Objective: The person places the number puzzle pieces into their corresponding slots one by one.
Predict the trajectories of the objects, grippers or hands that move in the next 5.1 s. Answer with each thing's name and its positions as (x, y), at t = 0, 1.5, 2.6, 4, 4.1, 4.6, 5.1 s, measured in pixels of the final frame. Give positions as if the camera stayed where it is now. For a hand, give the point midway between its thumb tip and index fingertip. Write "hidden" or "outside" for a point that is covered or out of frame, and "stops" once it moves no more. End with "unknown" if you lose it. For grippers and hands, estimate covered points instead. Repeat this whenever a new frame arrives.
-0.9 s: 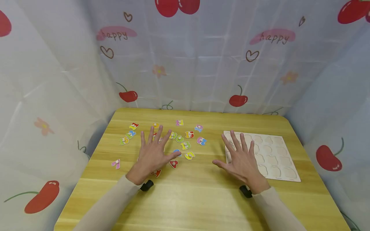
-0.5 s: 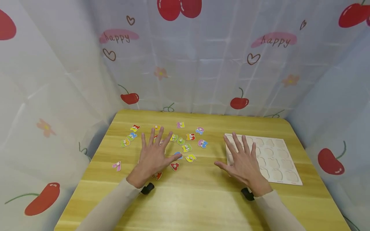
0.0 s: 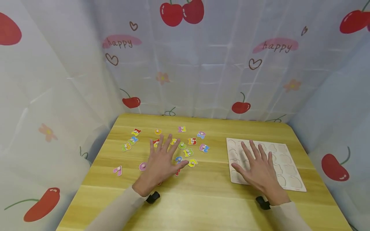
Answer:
wooden puzzle board: (265, 164) (250, 164) (229, 164) (215, 163) stops
pink number 0 piece: (143, 167) (143, 167) (143, 167) (143, 167) (144, 166) (145, 166) (167, 151)
left hand: (186, 151) (218, 187) (199, 183) (149, 165) (148, 165) (147, 166) (169, 153)
right hand: (239, 154) (268, 167) (249, 174) (236, 172) stops

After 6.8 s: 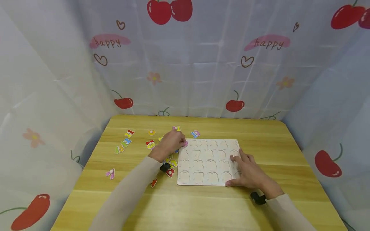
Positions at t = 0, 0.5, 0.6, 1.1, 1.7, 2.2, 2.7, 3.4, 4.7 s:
left hand: (187, 144) (188, 144) (188, 144) (188, 144) (186, 143) (174, 141) (162, 139) (137, 137) (125, 151)

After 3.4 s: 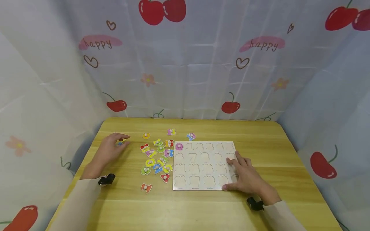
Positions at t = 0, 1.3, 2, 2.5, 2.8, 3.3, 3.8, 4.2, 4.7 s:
red-orange number 1 piece: (146, 188) (146, 188) (146, 188) (147, 184) (147, 183) (158, 160) (179, 146) (187, 146) (189, 146)
left hand: (131, 140) (119, 155) (150, 183) (151, 189) (151, 183) (163, 161) (184, 146) (192, 147) (194, 147)

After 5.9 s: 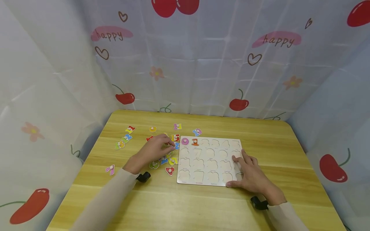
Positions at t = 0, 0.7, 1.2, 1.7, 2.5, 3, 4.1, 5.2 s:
blue number 2 piece: (164, 160) (164, 160) (164, 161) (168, 156) (194, 147) (205, 144) stops
left hand: (176, 148) (165, 161) (165, 160) (170, 155) (195, 146) (206, 143) (208, 142) (168, 155)
right hand: (231, 172) (231, 172) (231, 172) (231, 172) (231, 172) (230, 172) (230, 171) (238, 171)

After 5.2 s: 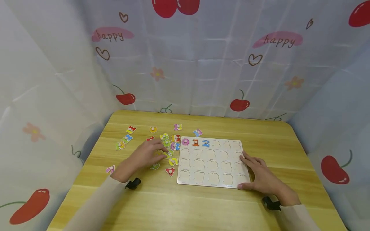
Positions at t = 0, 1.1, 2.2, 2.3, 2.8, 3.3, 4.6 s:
green number 3 piece: (154, 166) (156, 167) (205, 146) (209, 146) (215, 145) stops
left hand: (169, 156) (158, 167) (205, 145) (210, 145) (218, 144) (219, 145) (180, 161)

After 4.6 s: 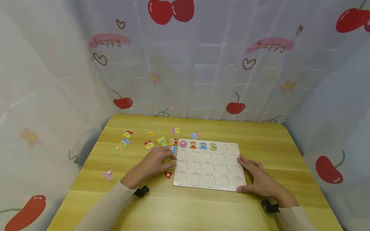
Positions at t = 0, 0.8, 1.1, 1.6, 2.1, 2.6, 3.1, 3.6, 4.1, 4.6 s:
red number 4 piece: (168, 175) (169, 175) (169, 174) (175, 164) (188, 156) (213, 151) (222, 149) stops
left hand: (178, 163) (171, 177) (170, 175) (176, 165) (191, 156) (215, 150) (224, 148) (227, 147) (225, 148) (214, 147)

